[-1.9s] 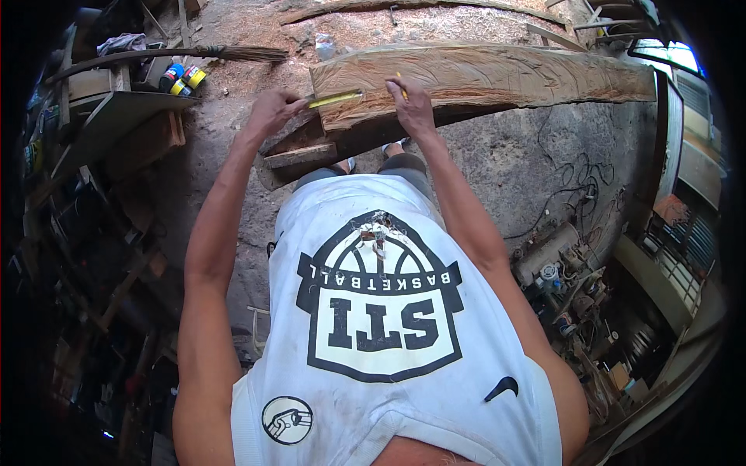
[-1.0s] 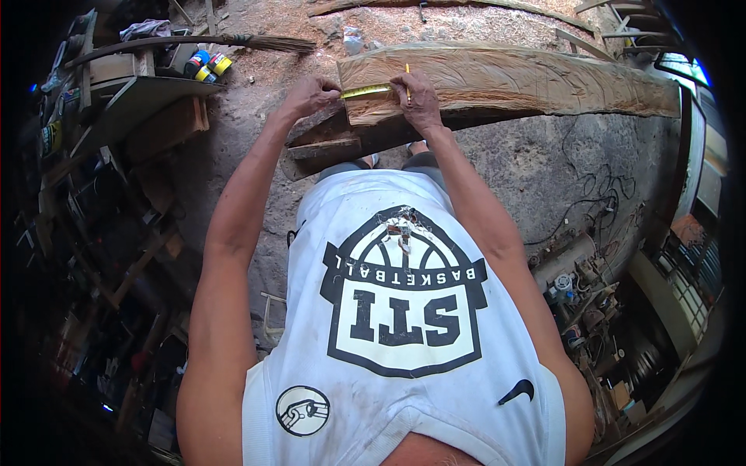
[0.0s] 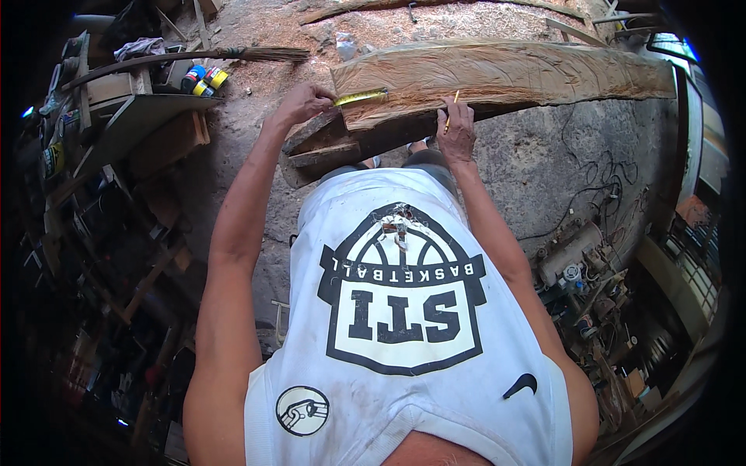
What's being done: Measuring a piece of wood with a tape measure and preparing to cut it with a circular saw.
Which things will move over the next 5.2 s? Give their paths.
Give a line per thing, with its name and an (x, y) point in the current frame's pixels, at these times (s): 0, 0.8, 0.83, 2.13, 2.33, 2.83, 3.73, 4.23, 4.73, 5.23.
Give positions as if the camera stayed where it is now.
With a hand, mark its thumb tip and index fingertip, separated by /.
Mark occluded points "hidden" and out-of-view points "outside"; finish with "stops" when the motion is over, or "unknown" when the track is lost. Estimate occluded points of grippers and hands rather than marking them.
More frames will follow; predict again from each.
tape measure with yellow blade: (357, 97) (355, 96) (356, 96) (357, 95) (357, 95) (360, 92) (349, 86) (349, 84) (357, 87) (359, 88)
left hand: (331, 105)/(334, 102) (329, 103)/(332, 101) (329, 103)/(332, 101) (330, 103)/(334, 100) (329, 102)/(334, 100) (331, 102)/(337, 98) (324, 96)/(327, 90) (323, 93)/(325, 88) (331, 95)/(335, 89) (334, 94)/(337, 90)
right hand: (442, 113)/(445, 98) (441, 112)/(444, 97) (441, 112)/(444, 97) (441, 115)/(443, 100) (440, 114)/(444, 101) (465, 208)/(464, 203) (480, 230)/(478, 226) (450, 258)/(449, 256) (440, 240)/(441, 234) (404, 251)/(405, 247)

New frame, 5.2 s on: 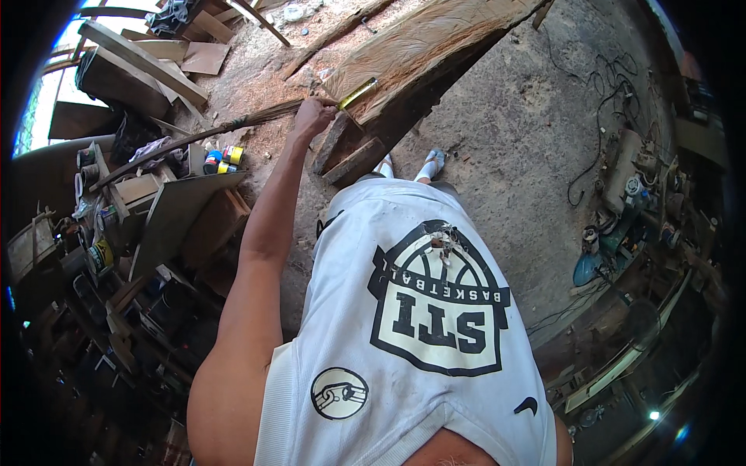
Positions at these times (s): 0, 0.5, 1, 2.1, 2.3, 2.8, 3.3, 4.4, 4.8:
left hand: (337, 109)/(338, 105) (336, 109)/(338, 106) (336, 108)/(337, 106) (337, 108)/(337, 105) (336, 108)/(337, 105) (337, 108)/(337, 106) (332, 107)/(321, 117) (475, 168)/(461, 145) (460, 113)/(439, 88)
right hand: (470, 234)/(470, 231) (474, 227)/(473, 224) (467, 230)/(466, 228) (464, 225)/(464, 223) (463, 225)/(463, 224) (460, 225)/(461, 224) (455, 223)/(452, 227) (456, 260)/(456, 263) (460, 261)/(456, 266)

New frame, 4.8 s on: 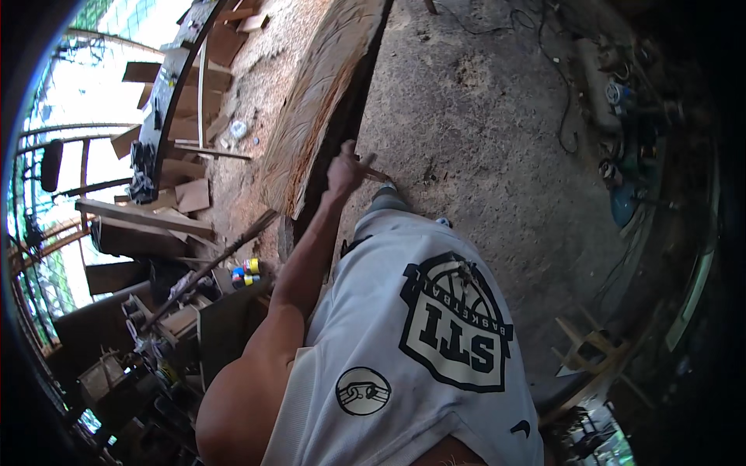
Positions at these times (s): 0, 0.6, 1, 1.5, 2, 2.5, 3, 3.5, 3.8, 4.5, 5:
tape measure with yellow blade: hidden hidden hidden hidden hidden (373, 161) (359, 137) (316, 135) (320, 132) (319, 141) (315, 155)
yellow pencil: hidden hidden (378, 65) (369, 59) (364, 57) (362, 53) (360, 50) (358, 46) (365, 43) (364, 43) (368, 36)
left hand: (374, 159)/(350, 147) (314, 159)/(283, 145) (312, 170)/(283, 151) (313, 178)/(283, 161) (310, 174)/(281, 157) (376, 141)/(352, 138) (342, 186)/(339, 188) (292, 209)/(292, 217) (292, 203)/(296, 213) (287, 221)/(289, 225) (280, 244)/(282, 250)
right hand: (476, 277)/(474, 283) (458, 151)/(456, 155) (382, 84)/(373, 72) (380, 71)/(363, 63) (373, 69)/(359, 61) (386, 143)/(388, 147) (383, 69)/(388, 77) (348, 55)/(353, 54) (353, 51)/(359, 51) (357, 49)/(364, 48) (360, 43)/(366, 40)

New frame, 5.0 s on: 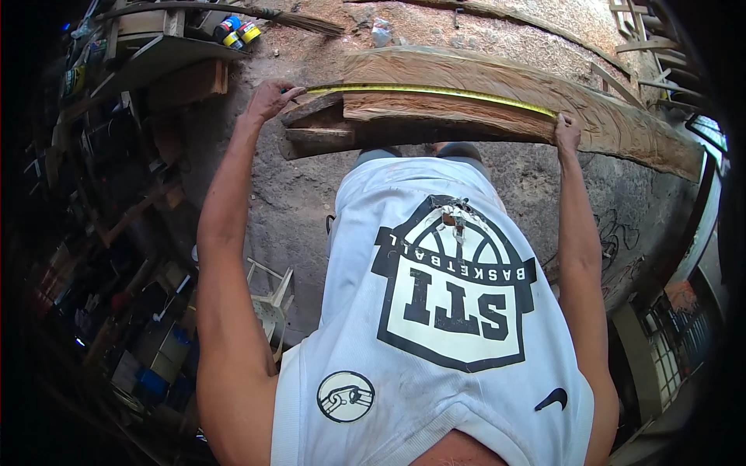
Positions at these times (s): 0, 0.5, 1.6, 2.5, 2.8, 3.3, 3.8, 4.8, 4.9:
tape measure with yellow blade: (424, 90) (419, 89) (420, 90) (426, 91) (430, 91) (439, 91) (448, 92) (457, 92) (460, 92)
left hand: (302, 91)/(295, 93) (289, 91)/(281, 93) (294, 89)/(280, 97) (302, 89)/(287, 95) (311, 89)/(296, 92) (322, 88)/(308, 89) (335, 85)/(320, 85) (358, 86)/(337, 85) (360, 87)/(336, 85)

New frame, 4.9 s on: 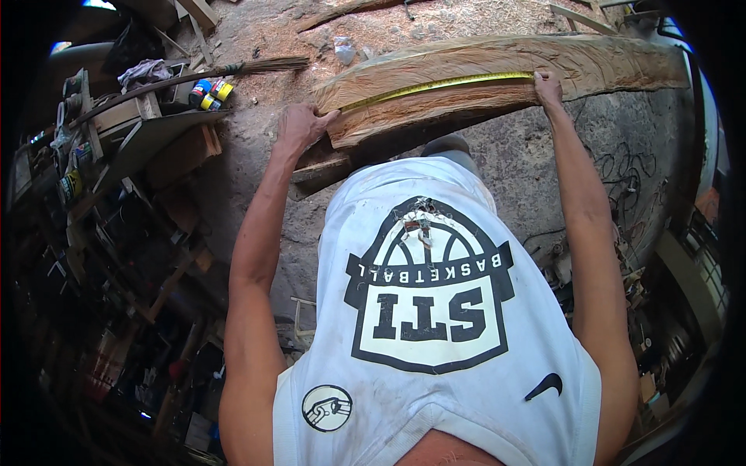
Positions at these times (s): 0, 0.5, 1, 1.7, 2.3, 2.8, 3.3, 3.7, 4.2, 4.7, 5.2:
tape measure with yellow blade: (434, 85) (437, 82) (441, 82) (446, 82) (443, 80) (445, 81) (444, 80) (399, 42) (336, 119) (328, 122) (348, 111)
yellow pencil: (544, 76) (541, 76) (540, 77) (541, 75) (409, 131) (395, 109) (390, 112) (397, 118) (414, 77) (380, 88) (382, 88)
left hand: (338, 115)/(317, 120) (344, 107)/(318, 115) (354, 105)/(324, 109) (361, 104)/(338, 107) (357, 102)/(337, 111) (365, 101)/(342, 104) (366, 100)/(343, 105) (334, 94)/(325, 106) (295, 142)/(292, 147) (293, 137)/(290, 144) (323, 117)/(320, 116)
right hand: (533, 71)/(538, 74) (532, 71)/(536, 73) (532, 71)/(536, 74) (532, 71)/(537, 73) (404, 128)/(403, 122) (382, 110)/(381, 105) (380, 115)/(383, 110) (384, 118)/(384, 115) (403, 78)/(401, 73) (379, 100)/(373, 95) (384, 102)/(376, 96)

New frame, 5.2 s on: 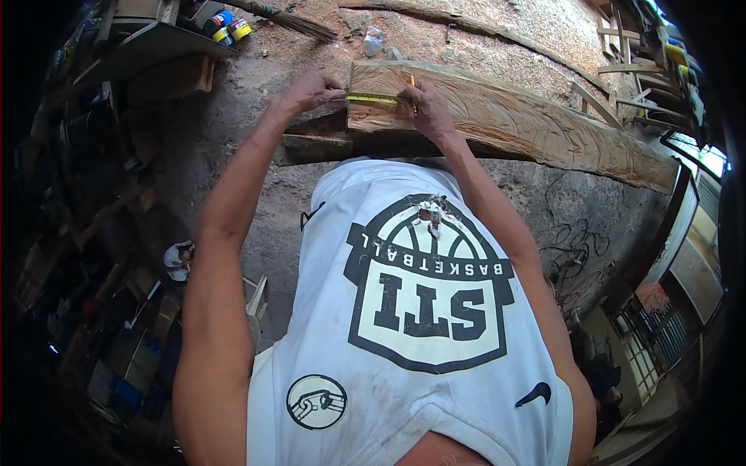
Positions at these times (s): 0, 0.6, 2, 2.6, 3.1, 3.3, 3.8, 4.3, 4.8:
tape measure with yellow blade: (369, 99) (371, 99) hidden hidden hidden hidden hidden (593, 253) (577, 289)
yellow pencil: (413, 92) (413, 91) (531, 203) (534, 130) hidden hidden hidden hidden hidden
left hand: (343, 94)/(338, 92) (346, 95)/(344, 94) (471, 134)/(463, 87) (441, 118)/(433, 66) (448, 121)/(444, 78) (460, 129)/(454, 82) (555, 197)/(541, 186) (614, 254)/(605, 239) (598, 270)/(592, 255)
right hand: (408, 105)/(404, 97) (407, 102)/(404, 97) (530, 196)/(531, 190) (533, 123)/(534, 115) (541, 135)/(538, 129) (539, 174)/(538, 170) (563, 243)/(561, 238) (601, 248)/(598, 239) (579, 292)/(575, 284)

